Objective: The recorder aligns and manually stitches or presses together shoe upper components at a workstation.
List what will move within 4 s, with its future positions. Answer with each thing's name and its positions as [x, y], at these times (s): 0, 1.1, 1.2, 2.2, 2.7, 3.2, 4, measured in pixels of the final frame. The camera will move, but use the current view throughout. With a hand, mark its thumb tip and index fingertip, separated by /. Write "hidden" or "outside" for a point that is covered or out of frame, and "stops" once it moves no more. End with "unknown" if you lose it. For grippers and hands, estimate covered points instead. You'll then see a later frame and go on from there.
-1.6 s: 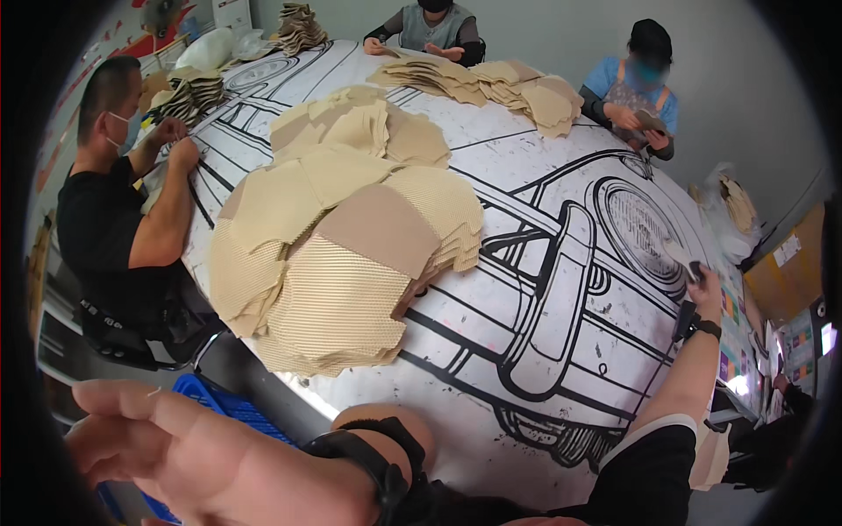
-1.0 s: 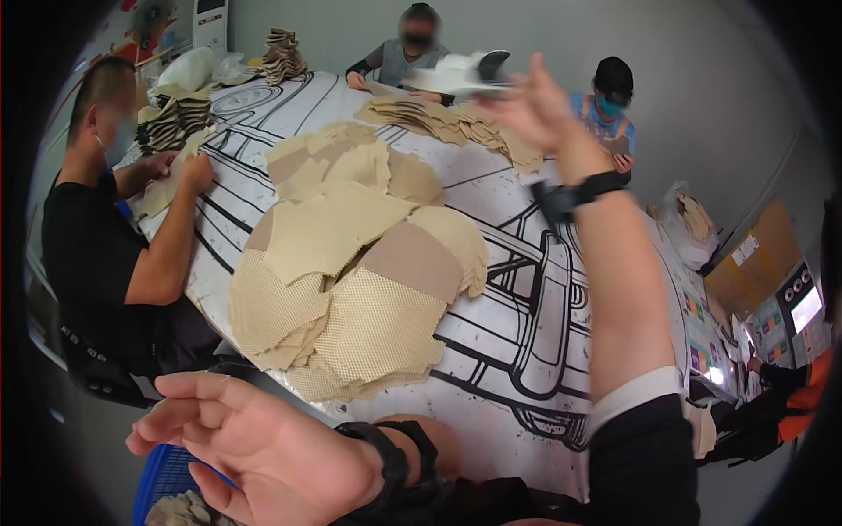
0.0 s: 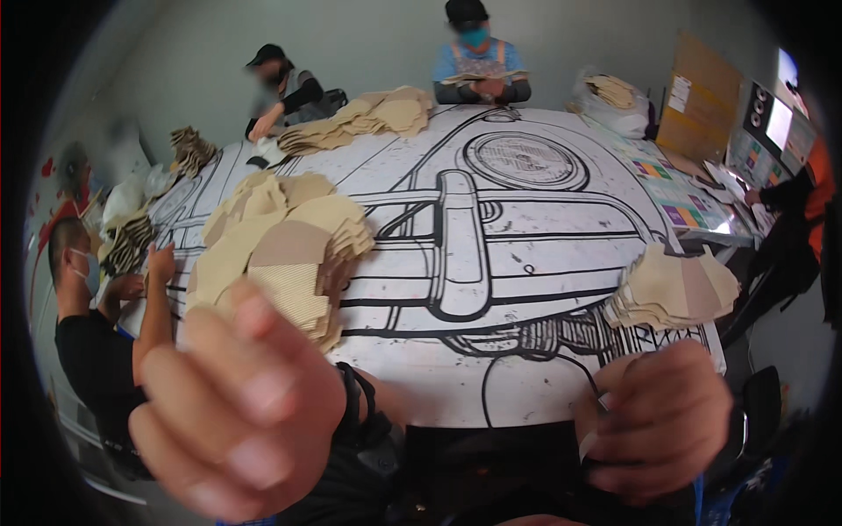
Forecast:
left hand: [290, 510]/[255, 510] [557, 350]/[564, 297] [563, 350]/[570, 291] [571, 309]/[565, 267] [309, 135]/[293, 114] [572, 241]/[591, 214] [612, 336]/[594, 262]
right hand: [615, 493]/[608, 466] [534, 345]/[532, 342] [537, 350]/[532, 348] [545, 337]/[553, 332] [651, 207]/[642, 195] [542, 308]/[534, 293] [556, 328]/[557, 334]

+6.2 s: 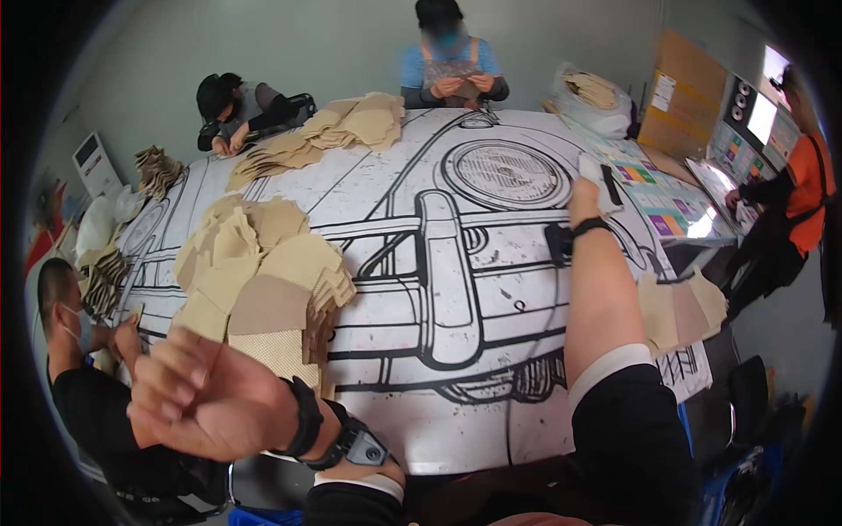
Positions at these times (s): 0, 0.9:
white shoe upper piece with black trim: [599, 183] [559, 183]
left hand: [137, 431]/[174, 425] [263, 318]/[301, 319]
right hand: [550, 180]/[552, 180] [564, 216]/[566, 219]

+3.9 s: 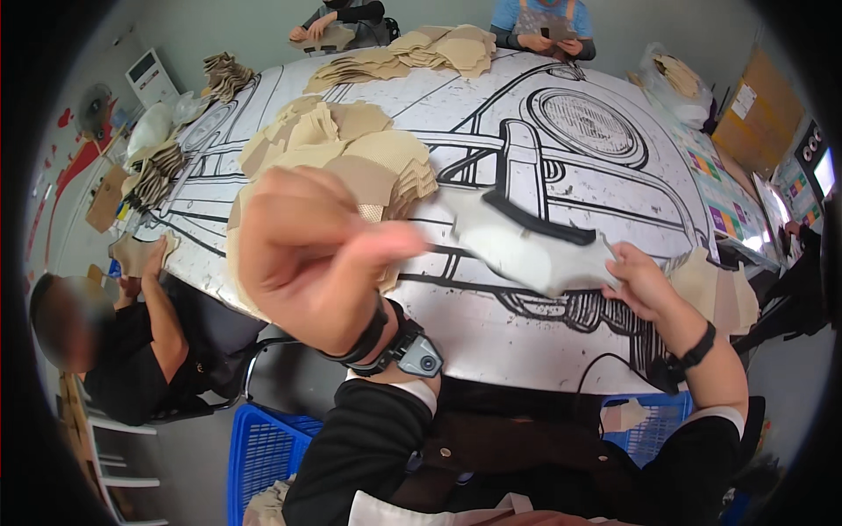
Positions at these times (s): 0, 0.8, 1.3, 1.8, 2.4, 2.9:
white shoe upper piece with black trim: [526, 245] [561, 366] stops
left hand: [420, 225]/[351, 233] [669, 439]/[696, 401] [580, 440]/[638, 410] [623, 427]/[638, 403] [619, 440]/[632, 416] [574, 273]/[566, 235]

